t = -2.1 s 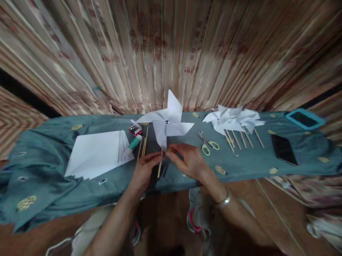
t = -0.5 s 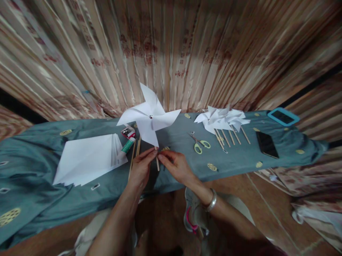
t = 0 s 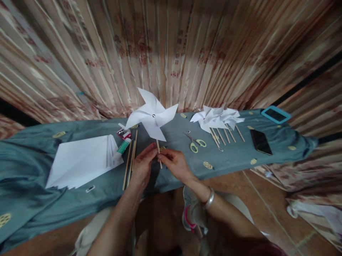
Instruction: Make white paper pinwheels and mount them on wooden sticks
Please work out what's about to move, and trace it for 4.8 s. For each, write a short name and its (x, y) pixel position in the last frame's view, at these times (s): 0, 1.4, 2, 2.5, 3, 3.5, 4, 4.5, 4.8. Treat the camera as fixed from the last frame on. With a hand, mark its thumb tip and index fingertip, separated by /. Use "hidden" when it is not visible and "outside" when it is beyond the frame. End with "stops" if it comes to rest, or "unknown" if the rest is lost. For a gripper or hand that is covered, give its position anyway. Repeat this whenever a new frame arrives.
white paper pinwheel on wooden stick: (153, 117) (202, 121) (197, 122) stops
left hand: (159, 150)/(156, 145) (145, 157)/(143, 151) (111, 164)/(112, 157) (122, 168)/(126, 160) (103, 168)/(106, 160) (97, 171)/(101, 165) (89, 170)/(91, 168) (83, 169)/(88, 169) (84, 171)/(86, 170)
right hand: (158, 156)/(157, 160) (208, 139)/(208, 142) (148, 160)/(147, 163) (135, 160)/(137, 161) (136, 158)/(137, 162) (139, 160)/(136, 163) stops

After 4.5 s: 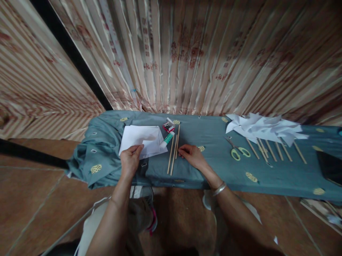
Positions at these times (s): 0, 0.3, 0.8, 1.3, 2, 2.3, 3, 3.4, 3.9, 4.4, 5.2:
square white paper sheet: (140, 140) (140, 140) (147, 131) (210, 157) (207, 153) (203, 152) (202, 151) (202, 151) (205, 153) stops
left hand: (143, 146)/(144, 147) (143, 148)/(143, 147) (151, 140)/(148, 139) (213, 173)/(215, 173) (195, 160)/(197, 150) (208, 175)/(211, 164) (208, 176)/(208, 162) (209, 177)/(207, 162) (209, 177)/(207, 163) (209, 176)/(210, 164) (210, 177)/(210, 165)
right hand: (179, 151)/(177, 153) (179, 151)/(177, 153) (195, 141)/(193, 138) (229, 163)/(227, 151) (213, 155)/(211, 147) (210, 153)/(207, 148) (210, 152)/(206, 147) (208, 153)/(206, 149) (220, 159)/(221, 150) (228, 158)/(223, 154) (224, 157)/(222, 155)

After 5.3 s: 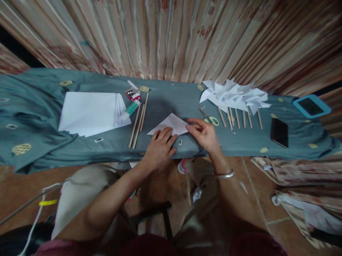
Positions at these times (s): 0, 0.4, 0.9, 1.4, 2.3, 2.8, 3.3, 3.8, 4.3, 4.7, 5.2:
square white paper sheet: (172, 124) (166, 124) (165, 124) (165, 126) (162, 126) stops
left hand: (176, 148)/(177, 136) (176, 150)/(174, 135) (171, 151)/(170, 136) (156, 153)/(156, 139) (153, 156)/(155, 143) (152, 157)/(156, 144) (152, 157)/(155, 146) (157, 159)/(158, 143) (155, 157)/(157, 142) (153, 156)/(157, 142) (155, 153)/(156, 139)
right hand: (186, 126)/(186, 121) (173, 132)/(173, 127) (170, 134)/(167, 130) (167, 136)/(164, 132) (163, 141)/(157, 135) (164, 141)/(156, 136) (163, 142)/(156, 136) (162, 141)/(156, 135) (163, 138)/(157, 130) (164, 135)/(164, 122) (164, 134)/(163, 123)

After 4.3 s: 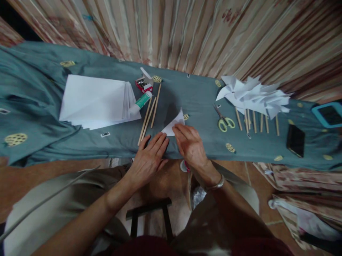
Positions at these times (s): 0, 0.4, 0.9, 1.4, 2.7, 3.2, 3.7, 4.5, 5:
square white paper sheet: (175, 123) (174, 125) (173, 125) (175, 123) (178, 125) (178, 124) (179, 125) (176, 122) (174, 112)
left hand: (165, 157)/(168, 141) (164, 156)/(168, 141) (166, 153)/(168, 138) (174, 151)/(177, 135) (172, 151)/(176, 136) (171, 151)/(178, 136) (173, 151)/(177, 136) (174, 128)/(167, 108) (172, 116)/(168, 103)
right hand: (177, 137)/(170, 128) (176, 133)/(177, 119) (176, 133)/(175, 120) (179, 129)/(176, 120) (184, 128)/(190, 115) (179, 121)/(191, 109) (190, 109)/(194, 101) (184, 129)/(182, 115) (176, 122)/(179, 106)

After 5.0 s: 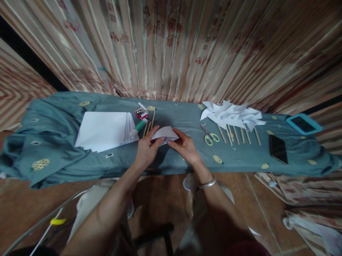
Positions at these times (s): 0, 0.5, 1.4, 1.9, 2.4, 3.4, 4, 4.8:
square white paper sheet: (165, 134) (182, 127) (170, 140) (168, 143) (171, 130) (173, 139) (166, 124) (146, 105)
scissors with pale green handles: (208, 136) (208, 136) (208, 136) (208, 136) (208, 136) (208, 136) (206, 137) (170, 149)
left hand: (163, 137)/(160, 127) (165, 136)/(161, 127) (165, 134)/(164, 135) (164, 136)/(164, 139) (158, 131)/(156, 134) (164, 144)/(159, 142) (154, 132)/(154, 130) (153, 126)/(146, 128)
right hand: (166, 142)/(170, 128) (179, 126)/(175, 128) (169, 132)/(176, 129) (170, 135)/(169, 138) (182, 130)/(178, 135) (189, 131)/(184, 135) (208, 140)/(209, 137) (172, 152)/(169, 150)

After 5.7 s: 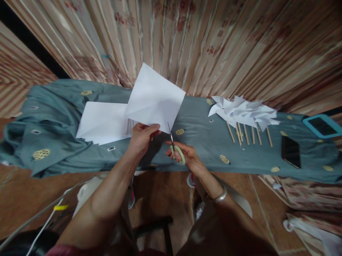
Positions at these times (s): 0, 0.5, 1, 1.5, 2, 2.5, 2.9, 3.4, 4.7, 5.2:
square white paper sheet: (156, 99) (157, 101) (157, 103) (158, 104) (158, 102) (163, 106) (165, 105) (166, 105) (166, 111) (166, 112)
left hand: (162, 125)/(156, 125) (163, 127)/(157, 128) (162, 127)/(157, 127) (162, 127)/(157, 126) (164, 126)/(157, 126) (165, 126)/(162, 125) (168, 128)/(165, 127) (169, 129)/(165, 126) (168, 126)/(165, 127) (167, 127)/(164, 125)

